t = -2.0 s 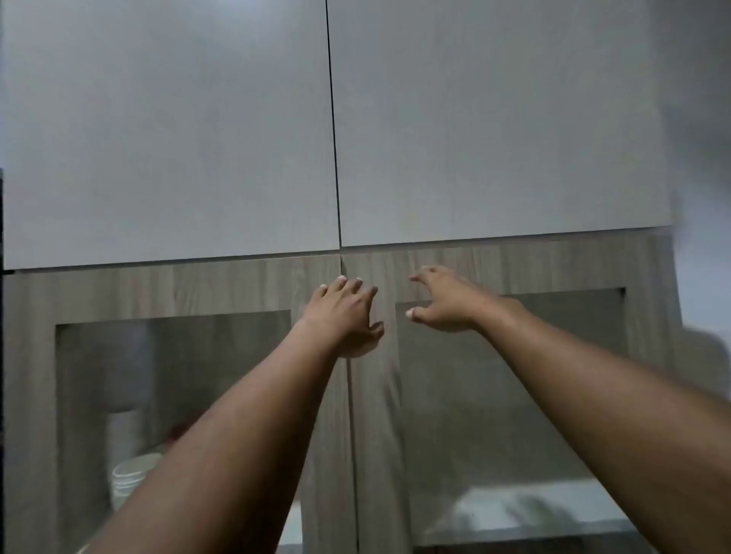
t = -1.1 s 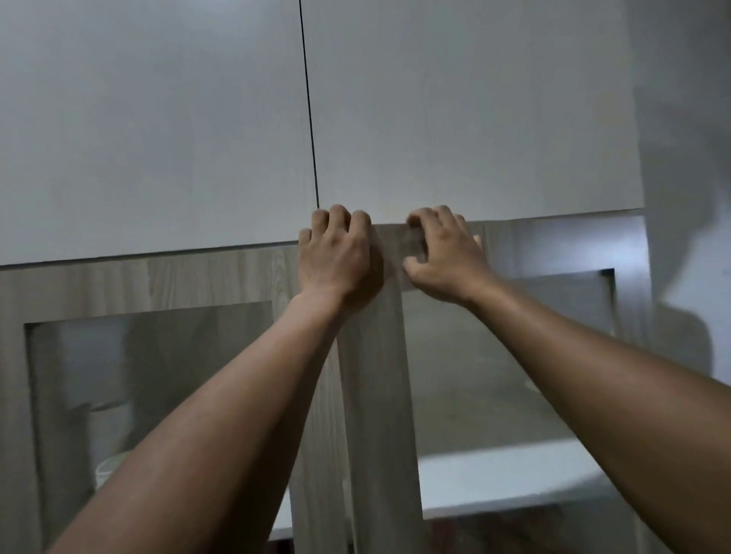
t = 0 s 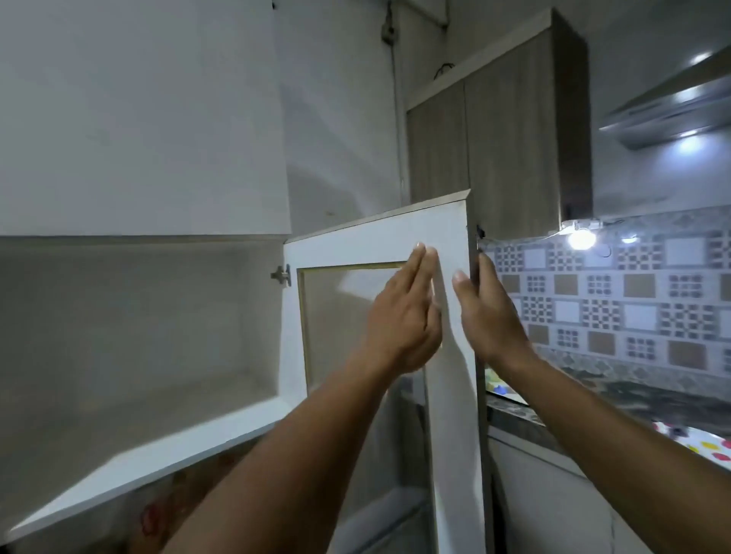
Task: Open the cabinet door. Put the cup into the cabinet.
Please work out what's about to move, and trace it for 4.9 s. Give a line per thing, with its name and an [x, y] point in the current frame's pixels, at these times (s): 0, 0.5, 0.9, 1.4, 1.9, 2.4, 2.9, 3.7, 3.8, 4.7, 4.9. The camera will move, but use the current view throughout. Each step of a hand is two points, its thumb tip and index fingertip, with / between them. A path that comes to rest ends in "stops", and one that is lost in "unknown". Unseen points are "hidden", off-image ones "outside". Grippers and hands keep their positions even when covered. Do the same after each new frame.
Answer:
wooden cabinet door with glass panel: [383, 400] [399, 371] [399, 373] [395, 388] stops
clear pitcher with green lid: hidden hidden hidden hidden hidden hidden hidden outside outside [198, 357] [214, 355]
clear pitcher with green lid: hidden hidden hidden hidden hidden hidden hidden hidden hidden [128, 390] [167, 380]
left hand: [437, 296]/[431, 247] [477, 318]/[476, 285] [478, 323]/[476, 287] [356, 377]/[357, 334] outside unknown
right hand: [457, 269]/[467, 245] [498, 315]/[519, 272] [494, 316]/[519, 272] [408, 341]/[411, 290] outside unknown

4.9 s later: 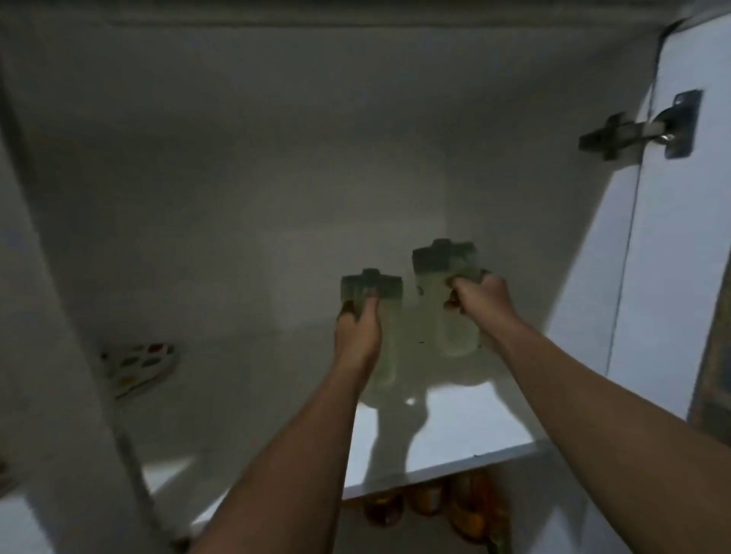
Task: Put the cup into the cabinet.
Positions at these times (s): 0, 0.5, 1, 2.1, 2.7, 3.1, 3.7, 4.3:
clear pitcher with green lid: [448, 297] [435, 289] stops
clear pitcher with green lid: [375, 327] [398, 291] stops
clear pitcher with green lid: hidden hidden hidden hidden hidden hidden outside [378, 340]
left hand: [377, 286]/[372, 305] [393, 286]/[397, 298] [392, 291]/[365, 296] unknown
right hand: [452, 286]/[448, 285] [426, 285]/[439, 292] [428, 295]/[444, 292] unknown

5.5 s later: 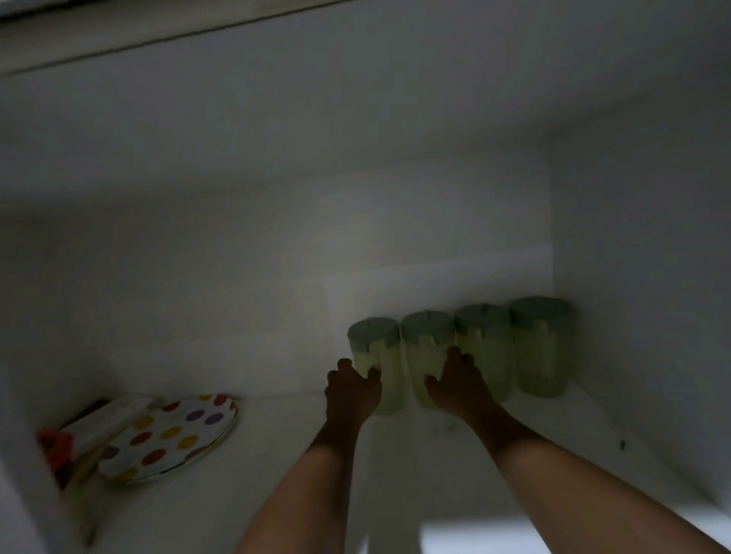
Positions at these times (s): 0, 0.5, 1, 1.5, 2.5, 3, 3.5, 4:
left hand: [378, 364]/[349, 364] [335, 458]/[302, 407] unknown
right hand: [425, 374]/[454, 351] [344, 448]/[375, 393] unknown

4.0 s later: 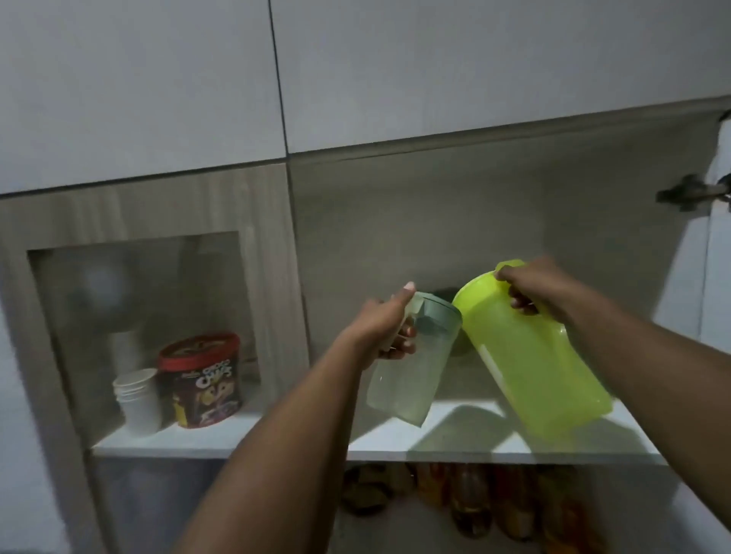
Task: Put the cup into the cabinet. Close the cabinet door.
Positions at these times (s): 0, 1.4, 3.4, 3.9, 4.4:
clear pitcher with green lid: [413, 359] [512, 320] outside outside hidden
large lime-green pitcher: [531, 352] [554, 321] stops
left hand: [412, 285]/[413, 315] [513, 316]/[495, 333] unknown
right hand: [496, 276]/[508, 285] [559, 321]/[588, 319] unknown

